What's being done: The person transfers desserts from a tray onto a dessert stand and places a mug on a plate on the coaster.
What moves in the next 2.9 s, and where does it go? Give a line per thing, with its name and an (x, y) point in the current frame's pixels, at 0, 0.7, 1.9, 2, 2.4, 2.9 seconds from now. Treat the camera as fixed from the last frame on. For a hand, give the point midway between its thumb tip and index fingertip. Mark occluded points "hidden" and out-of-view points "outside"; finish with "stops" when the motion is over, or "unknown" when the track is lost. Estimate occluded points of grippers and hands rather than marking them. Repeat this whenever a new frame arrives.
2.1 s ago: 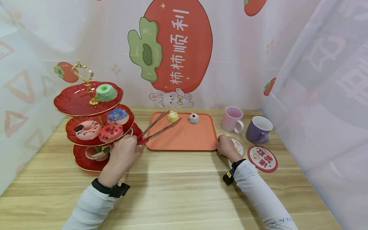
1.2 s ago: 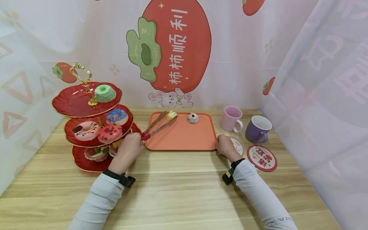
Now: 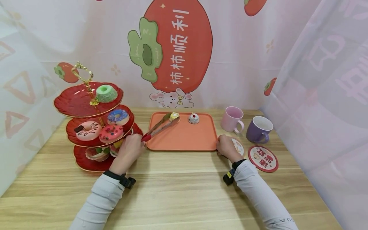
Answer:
red-handled metal tongs: (155, 130) (157, 133) (145, 143) (141, 144) (135, 144) (122, 145)
yellow cake with cream topping: (174, 116) (180, 119) (178, 125) (177, 125) (173, 121) (167, 116)
left hand: (139, 144) (138, 147) (123, 159) (121, 159) (111, 160) (97, 163)

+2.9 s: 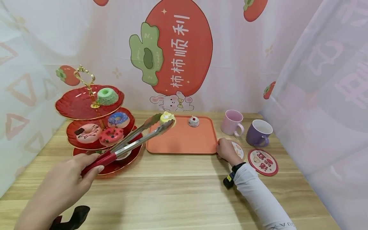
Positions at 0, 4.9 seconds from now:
yellow cake with cream topping: (167, 118) (77, 106)

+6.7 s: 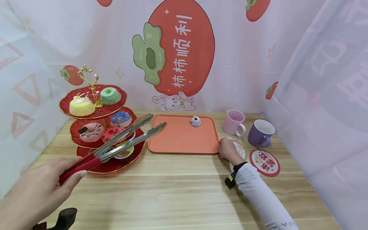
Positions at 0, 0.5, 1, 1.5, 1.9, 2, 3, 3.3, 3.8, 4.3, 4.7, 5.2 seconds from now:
red-handled metal tongs: (112, 148) (123, 146) (135, 144) (148, 141) (157, 139) (161, 138) (170, 135) (173, 134) (175, 132) (175, 132) (171, 134) (165, 139)
left hand: (83, 171) (98, 164) (114, 159) (129, 155) (140, 153) (143, 150) (156, 147) (160, 146) (161, 145) (159, 146) (156, 148) (150, 152)

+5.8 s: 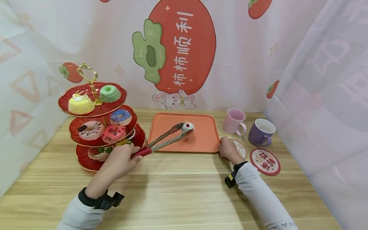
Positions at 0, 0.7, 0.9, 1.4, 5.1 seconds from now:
red-handled metal tongs: (156, 143) (138, 145) (130, 145) (114, 146) hidden
white cherry-topped cake: (187, 128) (178, 126) (173, 125) (160, 121) (103, 104)
left hand: (139, 156) (115, 160) (107, 160) (87, 164) unknown

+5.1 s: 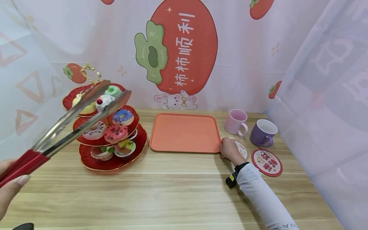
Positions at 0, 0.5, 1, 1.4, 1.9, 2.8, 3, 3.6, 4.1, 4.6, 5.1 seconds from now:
red-handled metal tongs: hidden (95, 141) (113, 144) (124, 144) (139, 142) (164, 137) (168, 134) (173, 132) stops

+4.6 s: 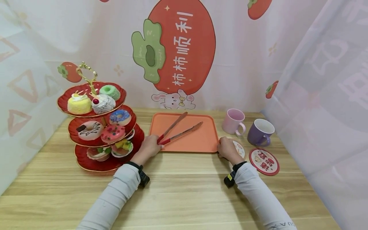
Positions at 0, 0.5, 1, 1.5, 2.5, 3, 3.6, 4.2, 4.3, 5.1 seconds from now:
white coaster with orange characters: (239, 149) (239, 149) (239, 149) (239, 149) (239, 149) (239, 149) (225, 150) (225, 147) (226, 147) (192, 161)
left hand: (158, 146) (159, 140) (162, 146) (161, 160) (156, 183) (152, 192) (152, 193) (152, 192) (152, 191) (159, 166)
right hand: (217, 147) (215, 146) (217, 146) (216, 155) (233, 151) (236, 151) (239, 145) (242, 143) (244, 142) (213, 157)

